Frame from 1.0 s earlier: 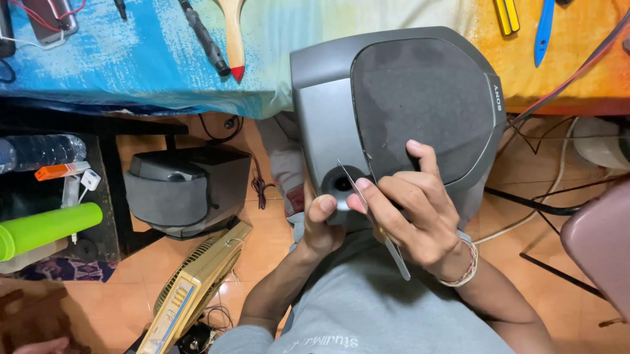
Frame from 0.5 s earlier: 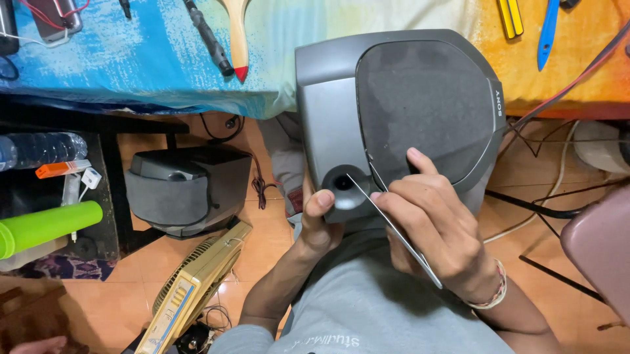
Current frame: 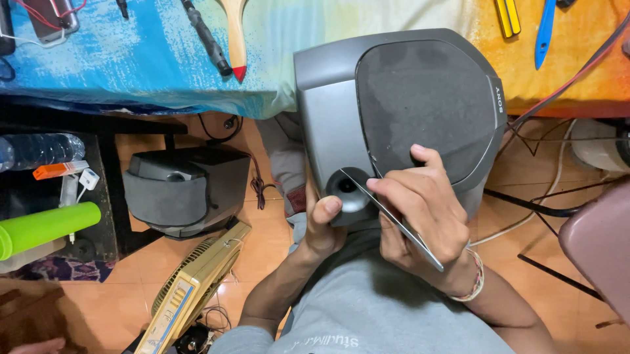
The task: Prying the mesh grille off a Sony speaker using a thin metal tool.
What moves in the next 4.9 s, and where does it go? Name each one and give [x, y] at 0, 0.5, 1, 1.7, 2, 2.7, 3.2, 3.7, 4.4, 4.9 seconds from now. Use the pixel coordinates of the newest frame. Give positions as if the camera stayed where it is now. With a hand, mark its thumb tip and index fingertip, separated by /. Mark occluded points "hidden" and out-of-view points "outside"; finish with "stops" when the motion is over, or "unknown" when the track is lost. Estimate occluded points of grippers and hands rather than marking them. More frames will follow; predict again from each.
metal tweezers: [394, 219] [400, 219] [410, 229] [406, 252] [402, 253] [417, 248] [340, 270] [410, 230] [410, 235] [397, 227]
left hand: [336, 198]/[336, 149] [347, 206]/[335, 149] [344, 204]/[336, 147] [333, 193]/[339, 147] [334, 194]/[350, 147] [326, 189]/[349, 162] [311, 180]/[333, 183] [310, 175]/[337, 158] [337, 202]/[331, 149] [343, 204]/[333, 151]
right hand: [387, 198]/[374, 183] [391, 208]/[385, 183] [401, 223]/[393, 195] [399, 223]/[383, 217] [387, 223]/[375, 214] [411, 229]/[394, 209] [316, 255]/[293, 233] [399, 209]/[375, 187] [401, 214]/[385, 190] [390, 204]/[397, 207]

